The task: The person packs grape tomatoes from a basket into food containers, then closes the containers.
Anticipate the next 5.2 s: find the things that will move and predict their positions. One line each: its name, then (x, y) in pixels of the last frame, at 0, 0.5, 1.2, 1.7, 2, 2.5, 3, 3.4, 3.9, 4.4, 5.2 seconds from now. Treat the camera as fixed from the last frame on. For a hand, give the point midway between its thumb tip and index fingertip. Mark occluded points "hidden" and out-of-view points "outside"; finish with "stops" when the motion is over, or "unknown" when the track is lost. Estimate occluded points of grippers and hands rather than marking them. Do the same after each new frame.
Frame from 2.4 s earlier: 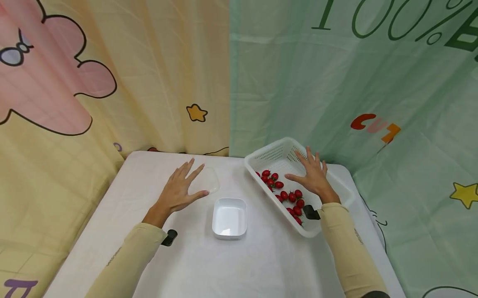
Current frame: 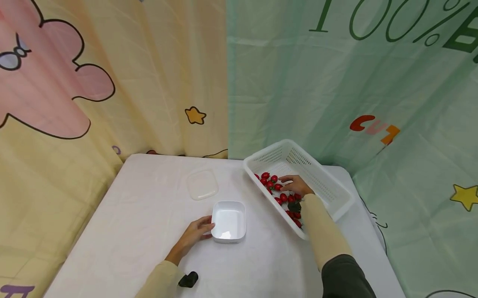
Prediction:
red grape tomato: (278, 187) (278, 187) (277, 189) (278, 186) (276, 183) (274, 185) (263, 192) (251, 198) (239, 209) (233, 216) (221, 235)
right hand: (279, 185) (277, 190) (275, 193) (276, 188) (275, 185) (272, 187) (260, 194) (248, 200) (235, 212) (229, 219) (225, 228)

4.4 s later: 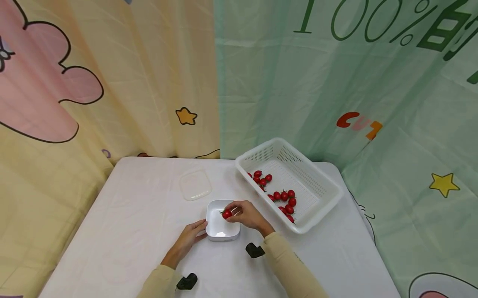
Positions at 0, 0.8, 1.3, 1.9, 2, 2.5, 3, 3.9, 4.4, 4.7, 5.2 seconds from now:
red grape tomato: (227, 214) (216, 234) stops
right hand: (223, 217) (219, 226) (233, 212) (252, 194) (255, 192) (264, 187) (269, 187) (270, 198) (268, 199) stops

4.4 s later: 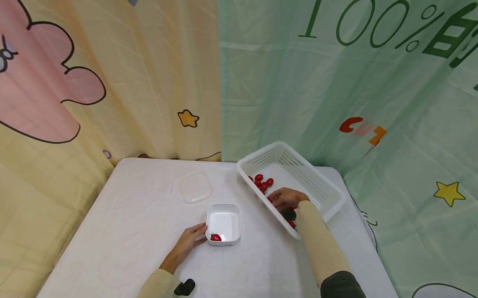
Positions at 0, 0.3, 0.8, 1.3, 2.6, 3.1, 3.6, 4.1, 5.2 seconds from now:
red grape tomato: (271, 200) (269, 198) (269, 197) (269, 195) (253, 202) (243, 210) (234, 220) (229, 226) (232, 237)
right hand: (269, 203) (267, 203) (267, 201) (267, 198) (251, 204) (240, 213) (231, 222) (227, 229) (238, 222)

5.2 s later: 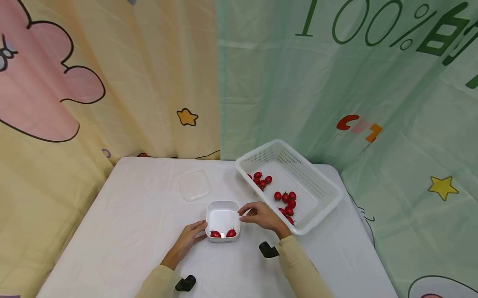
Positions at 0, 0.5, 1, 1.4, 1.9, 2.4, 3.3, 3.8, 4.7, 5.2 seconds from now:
red grape tomato: (282, 211) (282, 211) (282, 211) (282, 211) (282, 211) (282, 211) (281, 207) (278, 204) (274, 197) (264, 199)
right hand: (237, 218) (250, 206) (262, 200) (275, 197) (279, 200) (281, 208) (277, 212) (275, 208) (269, 199) (260, 201)

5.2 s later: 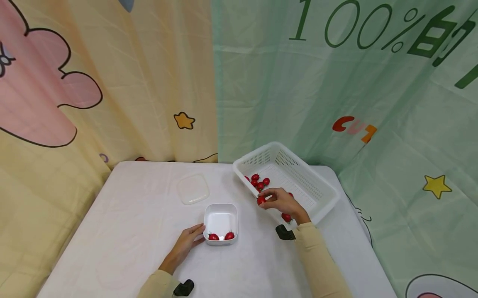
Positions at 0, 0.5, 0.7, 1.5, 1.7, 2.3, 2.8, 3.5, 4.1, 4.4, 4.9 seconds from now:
red grape tomato: (261, 200) (249, 205) (243, 207) (225, 217) (221, 217) stops
right hand: (257, 202) (245, 206) (240, 209) (222, 219) (219, 220) (214, 223) (226, 211) (246, 194) (261, 189) stops

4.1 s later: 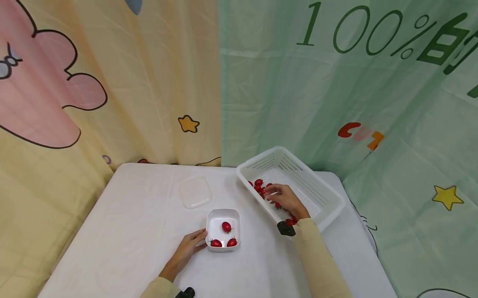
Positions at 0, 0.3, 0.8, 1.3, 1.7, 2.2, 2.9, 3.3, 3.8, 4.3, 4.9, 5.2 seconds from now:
red grape tomato: (262, 195) (262, 195) (262, 195) (262, 195) (264, 196) (265, 198) (267, 199) (267, 198) (267, 197) (266, 196) (256, 200) (246, 210)
right hand: (264, 194) (265, 193) (262, 193) (262, 198) (262, 200) (263, 202) (265, 205) (264, 203) (264, 199) (263, 197) (254, 201) (244, 212)

